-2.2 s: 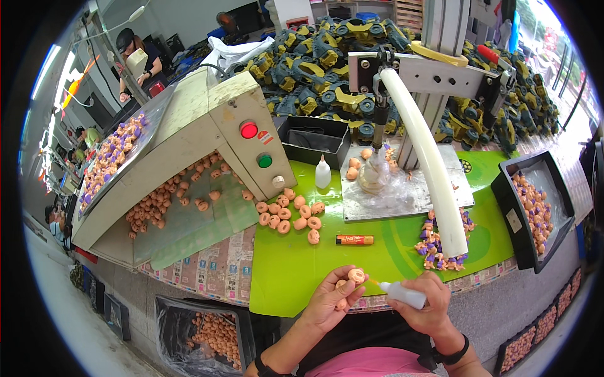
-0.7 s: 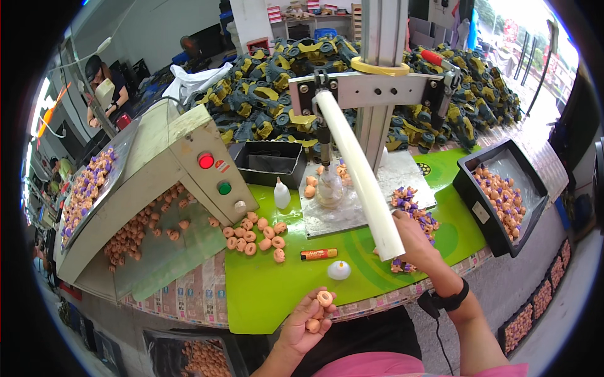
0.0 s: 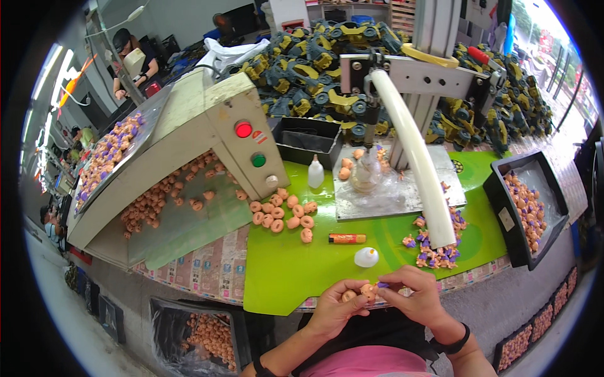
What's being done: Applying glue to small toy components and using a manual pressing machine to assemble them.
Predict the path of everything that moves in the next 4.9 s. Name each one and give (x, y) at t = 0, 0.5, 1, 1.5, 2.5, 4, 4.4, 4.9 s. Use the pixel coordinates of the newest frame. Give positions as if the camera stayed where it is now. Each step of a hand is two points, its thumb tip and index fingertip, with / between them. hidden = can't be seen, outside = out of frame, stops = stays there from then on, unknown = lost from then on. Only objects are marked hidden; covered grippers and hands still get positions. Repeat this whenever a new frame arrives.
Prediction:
white glue bottle with yellow nozzle: (366, 257) (366, 257) (366, 257) (366, 257) (366, 257) (366, 257) (377, 274) (394, 291)
long white press lever: (418, 156) (418, 156) (360, 6) (419, 151) stops
peach doll head: (367, 290) (375, 294) (347, 292) (306, 288) (362, 180) hidden hidden hidden
purple and peach doll body: (380, 286) (389, 280) (356, 279) (304, 278) (360, 175) hidden hidden hidden
peach doll head: (349, 297) hidden hidden hidden hidden hidden (333, 285) (348, 285)
peach doll head: hidden hidden hidden (295, 311) hidden hidden (320, 313) hidden
left hand: (363, 296)/(366, 283) (378, 289)/(381, 283) (344, 289)/(357, 283) (301, 292)/(312, 277) (367, 180)/(364, 177) (328, 252)/(337, 244) (326, 288)/(335, 274) (342, 291)/(347, 276)
right hand: (381, 293)/(383, 280) (397, 288)/(391, 261) (372, 39)/outside (388, 210)/(383, 191) (508, 204)/(514, 187) (376, 262)/(385, 235) (373, 284)/(379, 260) (379, 303)/(398, 282)

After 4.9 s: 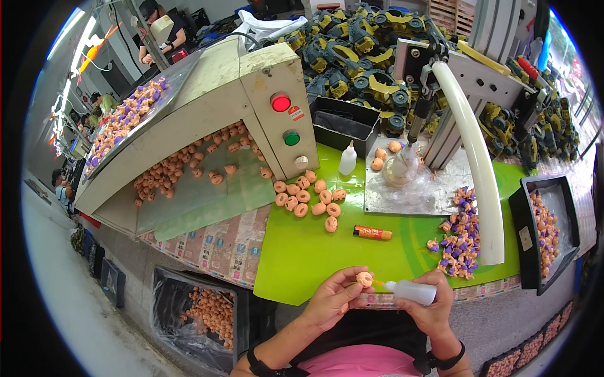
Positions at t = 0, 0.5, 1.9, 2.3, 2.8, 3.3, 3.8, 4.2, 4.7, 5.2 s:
white glue bottle with yellow nozzle: (412, 292) (411, 290) (382, 254) stops
long white press lever: (478, 158) (478, 158) (478, 158) (478, 158) (478, 158) (486, 25) (463, 159) stops
purple and peach doll body: hidden hidden hidden hidden hidden hidden (409, 171) (513, 190) hidden hidden
peach doll head: (364, 279) (364, 279) (369, 285) (378, 290) (380, 298) (355, 288) (322, 258) (316, 237) (390, 171) (394, 172)
purple and peach doll body: (433, 245) (433, 245) (420, 254) (395, 293) (393, 299) (359, 278) (314, 251) (308, 229) (387, 162) (401, 169)
peach doll head: hidden hidden (346, 312) hidden hidden hidden (299, 284) (295, 266) hidden hidden
left hand: (357, 285)/(365, 270) (358, 284)/(364, 271) (362, 290)/(367, 273) (371, 294)/(380, 281) (373, 296)/(380, 293) (353, 289)/(355, 278) (316, 264)/(320, 248) (309, 241)/(314, 231) (395, 172)/(391, 167) (397, 176)/(395, 163)
right hand: (394, 302)/(416, 284) (394, 299)/(415, 282) (419, 259)/(423, 247) (394, 304)/(393, 290) (392, 309)/(387, 298) (451, 34)/outside (407, 193)/(404, 179) (504, 201)/(502, 188) (521, 203)/(525, 192) (423, 42)/(444, 3)

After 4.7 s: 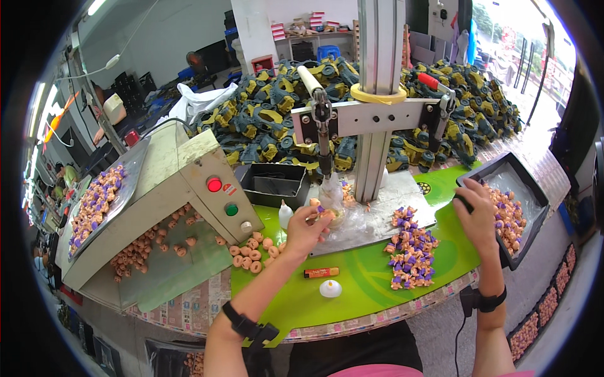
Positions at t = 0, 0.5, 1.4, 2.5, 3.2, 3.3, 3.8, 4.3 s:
white glue bottle with yellow nozzle: (330, 288) (330, 288) (330, 288) (365, 309) (363, 307) (365, 309) (356, 289) (337, 281)
purple and peach doll body: (320, 209) (336, 211) hidden hidden hidden hidden hidden hidden
peach doll head: hidden hidden (298, 287) (322, 303) (325, 305) (324, 305) (322, 307) (319, 312)
left hand: (331, 215)/(328, 211) (336, 217)/(331, 206) (298, 285)/(300, 276) (323, 309)/(320, 295) (326, 310)/(323, 299) (325, 311)/(322, 300) (325, 312)/(319, 301) (319, 321)/(314, 306)
right hand: (461, 202)/(462, 191) (314, 106)/(329, 60) (344, 292)/(355, 258) (356, 320)/(367, 302) (355, 317)/(367, 302) (357, 319)/(368, 304) (353, 297)/(358, 279) (375, 267)/(377, 252)

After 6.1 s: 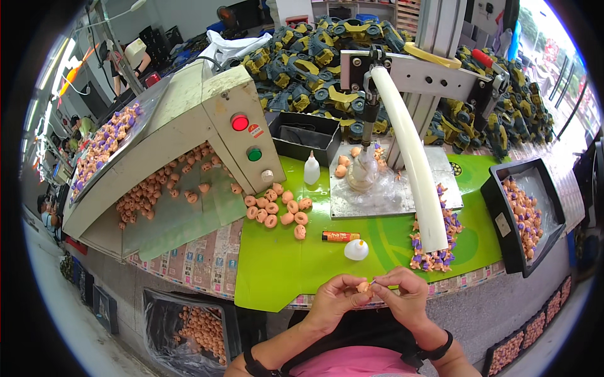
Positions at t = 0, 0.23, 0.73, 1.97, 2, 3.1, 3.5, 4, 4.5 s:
long white press lever: (413, 155) (413, 155) (391, 14) (358, 31) (358, 31) (418, 146) (414, 153) stops
peach doll head: (362, 287) (365, 287) (328, 285) (351, 182) (354, 179) hidden hidden hidden hidden
purple and peach doll body: (374, 284) (376, 283) (334, 277) (348, 173) (351, 170) hidden hidden hidden hidden
left hand: (363, 296)/(363, 283) (365, 296)/(364, 284) (328, 289)/(325, 277) (353, 186)/(351, 181) (357, 181)/(354, 177) (343, 204)/(339, 182) (283, 230)/(272, 196) (282, 224)/(278, 214) (277, 216)/(272, 214)
right hand: (376, 287)/(380, 280) (380, 284)/(382, 278) (390, 52)/(381, 12) (516, 213)/(518, 204) (508, 208)/(510, 197) (386, 219)/(385, 187) (396, 264)/(401, 243) (387, 278)/(386, 263) (385, 282)/(381, 271)

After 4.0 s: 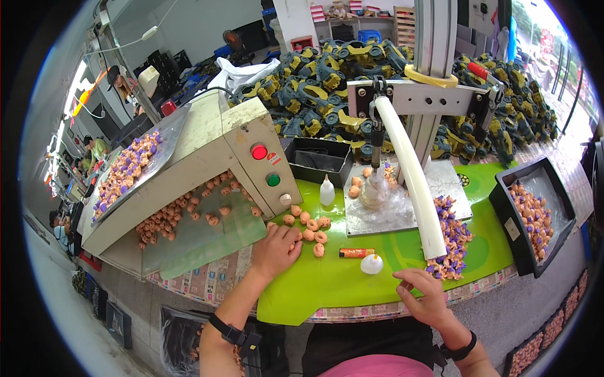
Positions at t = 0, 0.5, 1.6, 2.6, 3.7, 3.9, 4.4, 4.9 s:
white glue bottle with yellow nozzle: (372, 264) (372, 264) (397, 290) (404, 295) (377, 268) stops
peach doll head: hidden (293, 236) (353, 282) (361, 287) (352, 288) (352, 293) (373, 300) (376, 298)
handful of peach doll heads: (283, 236) (281, 242) (338, 300) (349, 306) (349, 309) (349, 312) (362, 321) (363, 313)
left hand: (301, 243)/(296, 234) (296, 236)/(291, 235) (342, 282)/(352, 274) (350, 283)/(365, 283) (340, 285)/(362, 285) (338, 287)/(362, 290) (358, 298)/(380, 293) (368, 296)/(382, 290)
right hand: (401, 289)/(399, 275) (399, 292)/(395, 283) (387, 302)/(393, 275) (390, 305)/(404, 287) (375, 276)/(384, 258) (396, 272)/(402, 253) (430, 237)/(432, 234) (399, 296)/(398, 288)

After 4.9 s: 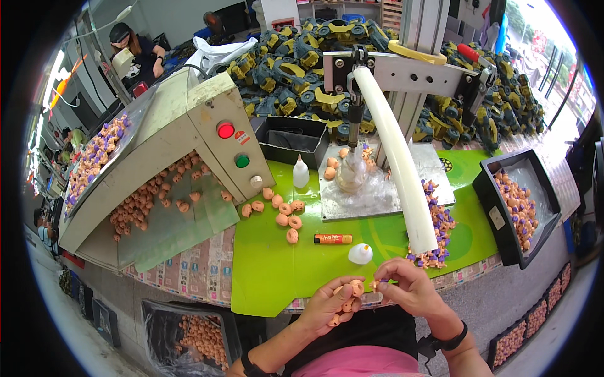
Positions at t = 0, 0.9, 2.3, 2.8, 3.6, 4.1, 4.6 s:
long white press lever: (399, 156) (399, 156) (399, 156) (399, 156) (385, 13) (405, 154) (405, 154)
peach doll head: (356, 287) (366, 288) (308, 238) (350, 176) (349, 181) hidden hidden
purple and peach doll body: (378, 284) (377, 285) (296, 229) hidden hidden hidden hidden
handful of peach doll heads: (343, 307) (352, 309) (289, 265) (335, 173) (321, 210) (312, 235) (306, 282)
left hand: (347, 286)/(362, 279) (359, 289)/(367, 285) (300, 239)/(306, 235) (353, 175)/(350, 173) (350, 182)/(344, 174) (315, 211)/(323, 208) (307, 260)/(324, 253)
right hand: (380, 286)/(379, 278) (376, 293)/(379, 281) (419, 188)/(417, 182) (504, 193)/(510, 181) outside (377, 239)/(407, 178) (356, 268)/(363, 240)

